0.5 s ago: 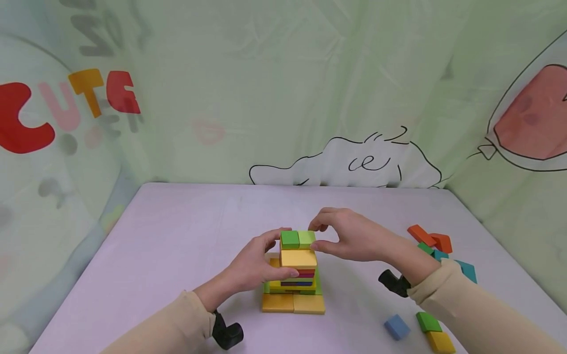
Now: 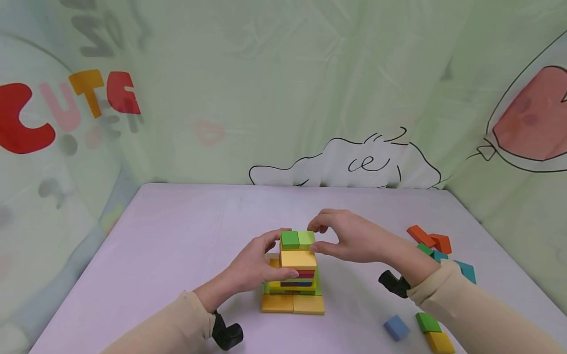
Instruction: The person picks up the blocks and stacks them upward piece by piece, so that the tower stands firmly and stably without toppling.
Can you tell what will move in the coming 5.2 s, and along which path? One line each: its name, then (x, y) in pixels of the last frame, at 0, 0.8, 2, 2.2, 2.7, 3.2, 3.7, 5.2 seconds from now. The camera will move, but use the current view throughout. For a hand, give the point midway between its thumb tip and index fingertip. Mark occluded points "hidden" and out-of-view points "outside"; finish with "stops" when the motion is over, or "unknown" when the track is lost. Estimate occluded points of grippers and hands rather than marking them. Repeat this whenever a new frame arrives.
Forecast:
pale yellow square block: hidden (419, 263) (360, 250) (323, 253) (290, 256) stops
right hand: (323, 241) (432, 264) (379, 256) (343, 257) (311, 260) (312, 257) (319, 236) (321, 243)

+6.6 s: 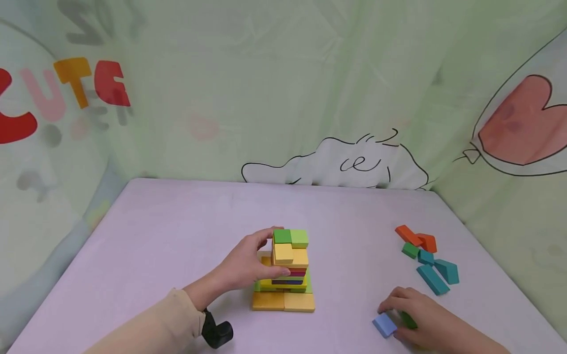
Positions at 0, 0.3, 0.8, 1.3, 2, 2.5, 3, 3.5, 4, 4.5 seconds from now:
light blue square block: (384, 325) (379, 318) (335, 262) (306, 255) (302, 254) stops
green square block: (408, 320) (408, 320) (408, 320) (408, 320) (408, 320) (408, 320) (408, 320) (410, 315) (401, 312) (393, 307)
right hand: (397, 325) (393, 322) (352, 268) (323, 259) (321, 261) (319, 261) (363, 269) (414, 315) (403, 302) (405, 307)

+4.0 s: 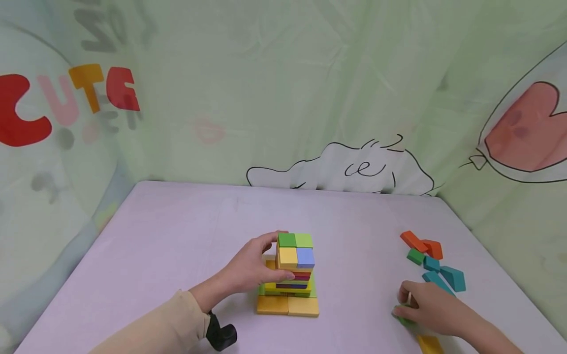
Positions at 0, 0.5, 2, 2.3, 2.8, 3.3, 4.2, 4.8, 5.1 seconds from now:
green square block: (406, 319) (398, 313) (287, 236) stops
golden yellow square block: (430, 345) (430, 345) (430, 345) (430, 345) (430, 345) (430, 345) (431, 344) (360, 263) (321, 231)
right hand: (408, 308) (410, 313) (305, 239) (304, 239) (314, 231) (391, 284) (438, 346) (371, 268) (334, 237)

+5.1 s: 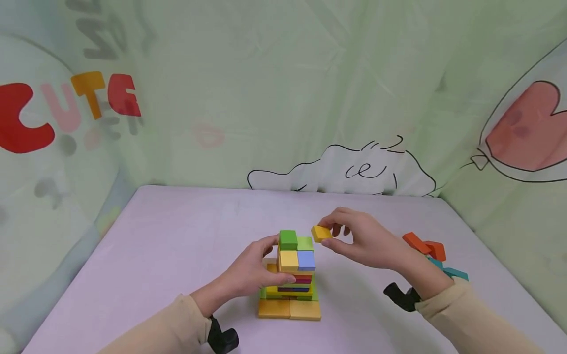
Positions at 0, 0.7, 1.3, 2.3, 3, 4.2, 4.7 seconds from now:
golden yellow square block: (321, 233) (306, 239) stops
emerald green square block: (416, 256) (416, 256) (416, 256) (417, 259) (400, 266) (290, 254) (291, 254)
right hand: (335, 239) (318, 245) (318, 241) (432, 254) (416, 268) (311, 259) (312, 258)

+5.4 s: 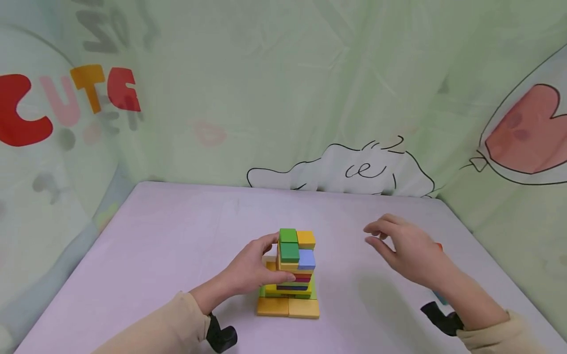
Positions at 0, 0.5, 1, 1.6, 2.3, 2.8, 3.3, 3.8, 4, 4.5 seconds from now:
teal square block: (432, 266) (432, 266) (419, 256) (404, 247) (324, 256) (312, 255) (308, 254) stops
right hand: (378, 240) (442, 259) unknown

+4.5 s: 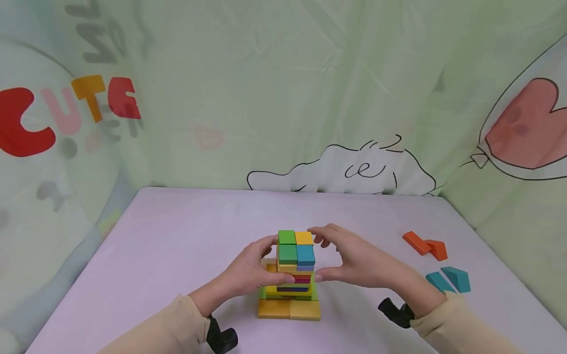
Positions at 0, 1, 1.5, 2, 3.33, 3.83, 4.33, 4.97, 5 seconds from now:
left hand: (304, 256) (302, 250) (300, 246) (299, 247) (296, 248) (298, 244) (299, 249) (301, 255) (301, 255)

